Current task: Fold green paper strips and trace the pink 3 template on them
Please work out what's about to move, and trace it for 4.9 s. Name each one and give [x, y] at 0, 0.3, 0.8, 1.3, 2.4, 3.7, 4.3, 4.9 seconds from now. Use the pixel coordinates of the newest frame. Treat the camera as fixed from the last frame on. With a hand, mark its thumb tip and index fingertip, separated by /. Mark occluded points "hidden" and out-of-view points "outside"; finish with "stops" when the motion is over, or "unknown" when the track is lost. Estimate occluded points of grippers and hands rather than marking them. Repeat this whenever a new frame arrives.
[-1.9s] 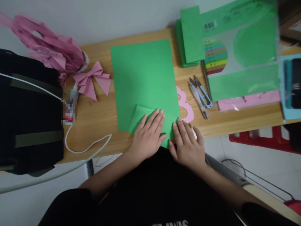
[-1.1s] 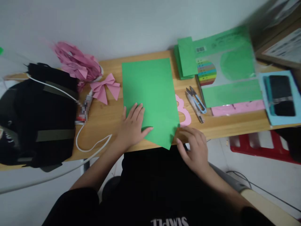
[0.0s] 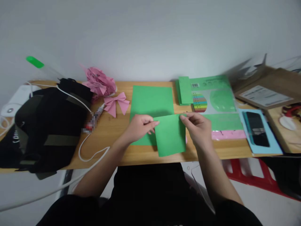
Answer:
small folded green paper: [170, 134] [163, 132] [163, 126] [163, 129] [159, 132] [158, 129] stops
left hand: [160, 122]/[151, 130] [150, 123]/[144, 133] [147, 126]/[150, 138] [147, 135]/[150, 128] [145, 135]/[148, 130] [141, 131]/[146, 126] [144, 133]/[149, 126] [144, 133]/[149, 126]
right hand: [180, 117]/[180, 118] [171, 115]/[168, 106] [165, 116]/[167, 116] [157, 121]/[158, 119] [158, 121]/[161, 119] [151, 141]/[146, 132] stops

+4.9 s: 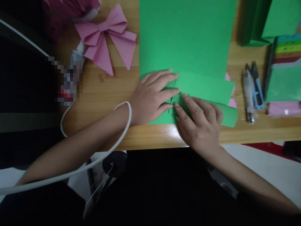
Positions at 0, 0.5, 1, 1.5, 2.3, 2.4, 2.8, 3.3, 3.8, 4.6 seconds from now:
right hand: [179, 118]/[173, 105] [179, 118]/[172, 105] [178, 117]/[175, 103] [170, 115]/[175, 95] [169, 116]/[174, 92] [169, 116]/[174, 93] [177, 120]/[184, 95] [173, 125]/[181, 96] [171, 125]/[181, 95] [169, 126]/[175, 98]

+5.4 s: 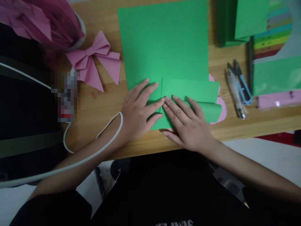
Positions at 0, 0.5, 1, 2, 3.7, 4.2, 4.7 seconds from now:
small folded green paper: [190, 99] [191, 100] [194, 99] [195, 100] [218, 125] hidden hidden
right hand: [160, 132]/[163, 104] [160, 133]/[162, 104] [167, 137]/[172, 102] [205, 134]/[223, 102] unknown

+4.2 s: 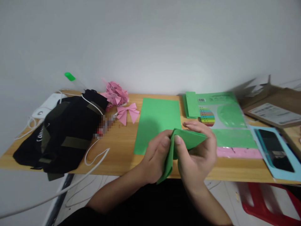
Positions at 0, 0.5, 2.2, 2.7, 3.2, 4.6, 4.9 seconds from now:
small folded green paper: [176, 148] [212, 136] [181, 112] [181, 113] [181, 120] [171, 119] [169, 112]
left hand: [169, 137]/[188, 138] [213, 119]/[214, 116] [173, 95]/[184, 98] [173, 94]/[180, 102] [183, 97]/[182, 95] [184, 95]/[182, 101] [185, 86]/[186, 92]
right hand: [175, 136]/[188, 128] [194, 96]/[207, 95] unknown

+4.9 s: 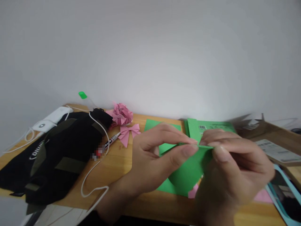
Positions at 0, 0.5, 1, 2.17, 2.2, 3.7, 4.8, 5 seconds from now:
small folded green paper: [187, 168] [191, 170] [184, 160] [158, 202] [157, 202] [155, 204] [159, 202] [159, 202]
left hand: [202, 147]/[202, 151] [190, 137]/[201, 144] [189, 140]/[185, 152] [167, 216]/[170, 210] [167, 216]/[170, 209] [173, 224]/[177, 215] [151, 208]/[157, 200] [153, 209]/[159, 197]

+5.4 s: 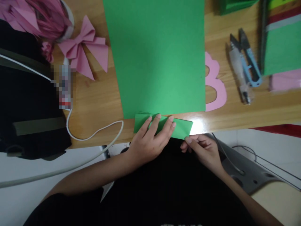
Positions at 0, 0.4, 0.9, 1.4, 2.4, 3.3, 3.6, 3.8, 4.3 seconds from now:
small folded green paper: [163, 126] [164, 127] [162, 125] [165, 131] hidden hidden hidden [248, 139] [167, 84]
left hand: [168, 135]/[175, 124] [161, 138]/[171, 127] [151, 142]/[144, 117] [162, 132]/[161, 119] unknown
right hand: [183, 137]/[184, 144] [184, 137]/[184, 144] [183, 137]/[184, 144] [186, 143]/[186, 149] unknown

